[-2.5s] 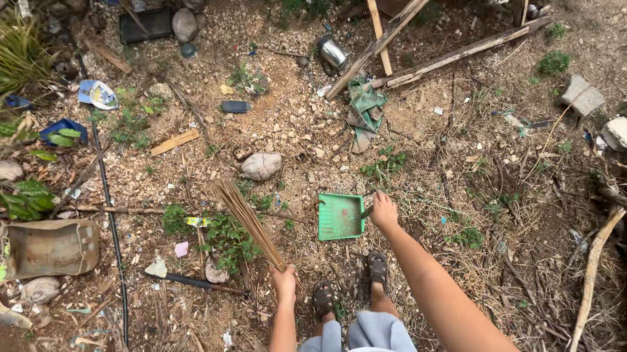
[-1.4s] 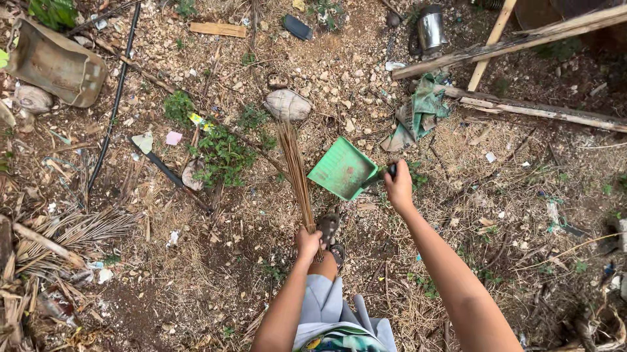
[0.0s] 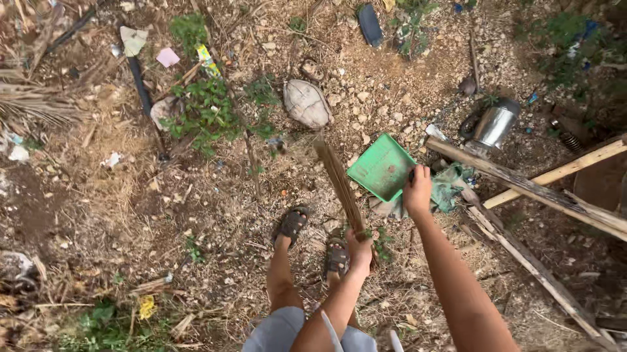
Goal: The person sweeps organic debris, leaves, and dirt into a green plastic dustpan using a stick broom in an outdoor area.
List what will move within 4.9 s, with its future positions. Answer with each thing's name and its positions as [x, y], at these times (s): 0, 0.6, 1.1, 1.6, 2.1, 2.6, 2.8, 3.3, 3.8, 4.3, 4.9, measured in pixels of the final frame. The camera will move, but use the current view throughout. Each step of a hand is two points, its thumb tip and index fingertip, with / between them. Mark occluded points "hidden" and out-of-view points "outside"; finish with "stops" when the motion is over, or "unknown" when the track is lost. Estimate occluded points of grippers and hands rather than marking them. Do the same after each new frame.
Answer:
stick broom: [342, 194] [258, 258] [221, 275] [241, 288] [219, 318] outside outside outside [156, 293] [166, 270] [140, 323]
green dustpan with black handle: [383, 168] [360, 191] [350, 218] [274, 268] [221, 287] [214, 305] [212, 311] [213, 312] [198, 271] [207, 237] [197, 244]
left hand: [372, 238]/[361, 230] [319, 257]/[304, 254] [251, 296]/[243, 295] [267, 318]/[250, 313] [262, 342]/[250, 340] outside outside outside [221, 321]/[205, 313] [200, 281]/[189, 287] [180, 309]/[183, 309]
right hand: [410, 182]/[414, 173] [367, 186]/[366, 181] [337, 211]/[340, 203] [293, 260]/[293, 259] [250, 289]/[247, 290] [239, 304]/[233, 303] [226, 313]/[219, 312] [225, 308]/[219, 307] [227, 273]/[223, 270] [242, 228]/[238, 223] [210, 242]/[203, 237]

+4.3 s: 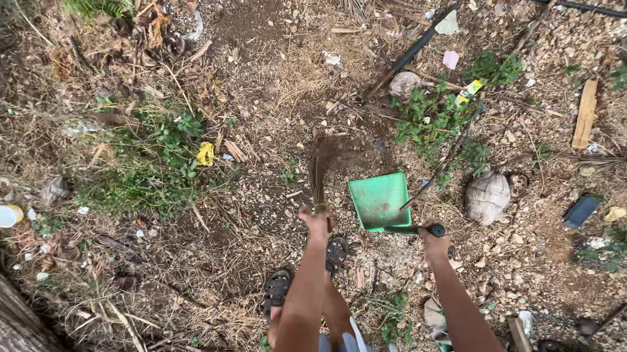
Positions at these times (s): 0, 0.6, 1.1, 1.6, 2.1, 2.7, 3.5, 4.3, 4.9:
stick broom: [319, 179] [259, 184] [269, 125] [303, 78] [308, 59] [263, 74] [216, 125] [166, 74] outside
green dustpan with black handle: [380, 202] [379, 201] [361, 174] [327, 145] [310, 79] [298, 6] [298, 12] [313, 2] outside
left hand: [333, 217]/[311, 207] [291, 212]/[293, 215] [308, 193]/[299, 182] [325, 118]/[314, 116] [319, 94]/[306, 89] [300, 113]/[284, 108] [244, 151]/[234, 150] [229, 92]/[212, 97] outside
right hand: [416, 232]/[422, 227] [389, 212]/[393, 205] [388, 167]/[393, 159] [364, 164]/[368, 157] [343, 91]/[346, 83] [310, 28]/[313, 22] [314, 41]/[320, 30] [326, 3]/outside outside

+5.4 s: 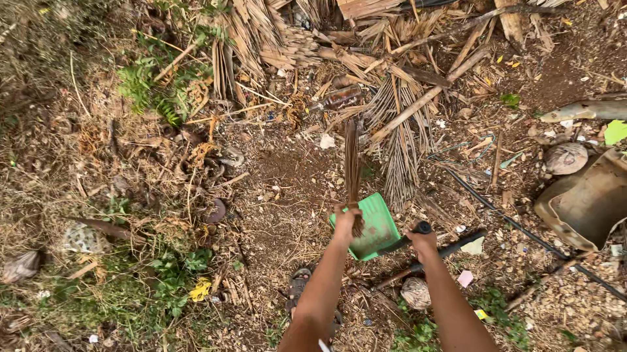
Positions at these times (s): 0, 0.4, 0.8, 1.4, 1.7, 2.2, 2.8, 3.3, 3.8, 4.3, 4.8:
stick broom: [353, 171] [212, 206] [236, 159] [203, 202] [281, 169] [284, 100] [192, 173] [159, 194] [183, 107] [145, 161] [152, 170]
green dustpan with black handle: [370, 228] [359, 225] [352, 225] [341, 206] [313, 153] [303, 135] [294, 130] [290, 137] [225, 131] [198, 131] [190, 138]
long thin dry stick: [263, 95] [263, 95] [225, 110] [219, 125] [219, 125] [219, 125] [69, 217] [86, 217] [86, 226] stops
left hand: [359, 211]/[346, 203] [299, 209]/[276, 210] [259, 189]/[257, 189] [262, 230]/[243, 227] [319, 225]/[310, 217] [301, 126]/[303, 127] [252, 163]/[245, 172] [202, 194]/[198, 198] [213, 124]/[209, 128] [195, 148]/[191, 155] [184, 170]/[181, 181]
right hand: [404, 228]/[412, 222] [400, 220]/[407, 220] [397, 218]/[402, 213] [383, 192]/[387, 186] [334, 162]/[339, 156] [334, 143]/[338, 136] [326, 114]/[333, 106] [318, 120]/[323, 111] [239, 129]/[240, 121] [230, 131]/[230, 124] [233, 120]/[235, 107]

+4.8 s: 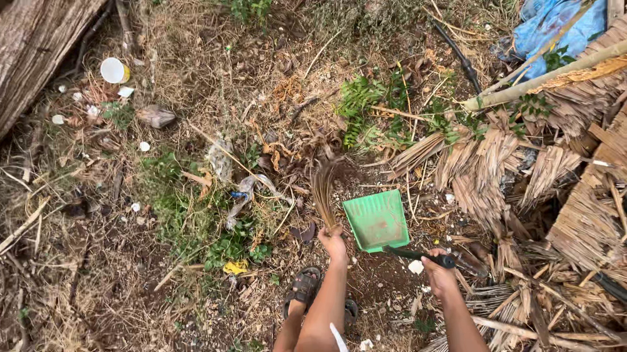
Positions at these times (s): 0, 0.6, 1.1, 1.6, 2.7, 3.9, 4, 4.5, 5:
stick broom: [323, 198] [301, 214] [252, 269] outside outside outside outside outside outside
green dustpan with black handle: [377, 221] [378, 233] [394, 317] outside outside outside outside outside outside
left hand: [346, 229]/[331, 226] [326, 253]/[315, 246] [317, 321]/[307, 318] outside outside outside outside outside outside
right hand: [425, 256]/[438, 252] [411, 267]/[423, 257] [418, 302]/[430, 307] outside outside outside outside outside outside

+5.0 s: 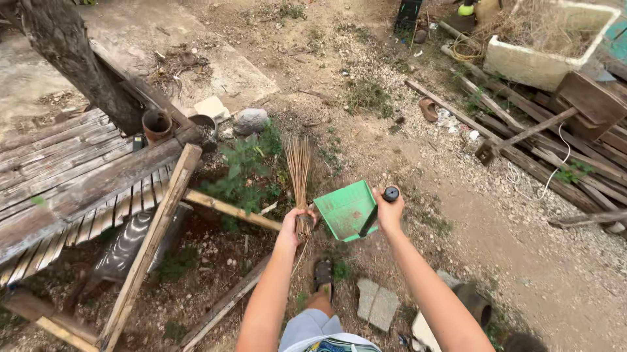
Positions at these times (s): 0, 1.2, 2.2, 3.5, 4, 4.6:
stick broom: [300, 184] [283, 40] [211, 23] [129, 33] [83, 58] [79, 97]
green dustpan with black handle: [349, 210] [307, 29] outside outside [28, 9] [14, 46]
left hand: [306, 212]/[309, 212] [295, 44]/[296, 47] [238, 48]/[232, 55] [146, 26]/[148, 30] [114, 40]/[116, 51] [96, 76]/[96, 89]
right hand: [375, 192]/[382, 196] [327, 14]/[332, 14] outside outside [36, 4]/outside [7, 39]/[5, 35]

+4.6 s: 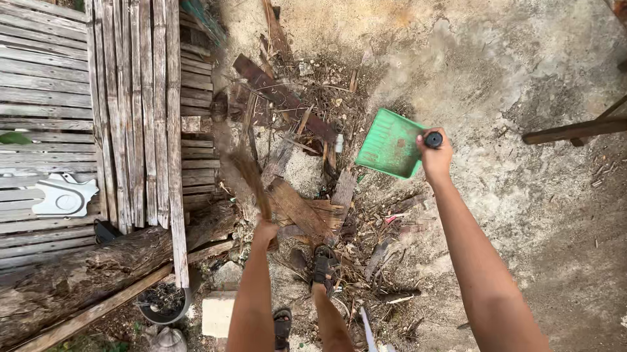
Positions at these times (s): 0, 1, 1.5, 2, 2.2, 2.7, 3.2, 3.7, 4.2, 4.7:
stick broom: [257, 191] [239, 191] [217, 108] [323, 152] [370, 181] [220, 144] [333, 162] [207, 94] [240, 121] [359, 177]
green dustpan with black handle: [392, 145] [392, 138] [372, 134] [371, 128] [373, 137] [378, 136] [378, 132] [379, 132] [379, 135] [380, 138]
narrow dark reddish plank: [285, 99] [285, 99] [285, 99] [309, 89] [322, 90] [328, 100] stops
wide thin brown board: hidden hidden hidden [277, 110] [289, 114] stops
short brown wood piece: hidden [361, 146] [352, 135] [352, 135] hidden hidden hidden hidden hidden hidden
left hand: [282, 233]/[267, 218] [228, 265]/[219, 253] [225, 158]/[214, 142] [302, 211]/[307, 193] [318, 233]/[328, 214] [214, 211]/[206, 191] [276, 215]/[287, 195] [204, 135]/[200, 111] [207, 159]/[226, 148] [312, 225]/[323, 212]
right hand: [416, 141]/[423, 140] [409, 130]/[415, 130] [414, 135]/[424, 135] [425, 135]/[435, 134] [435, 138]/[446, 139] [449, 145]/[462, 146] [432, 135]/[443, 135] [432, 131]/[443, 131] [439, 141]/[450, 141] [421, 136]/[431, 137]

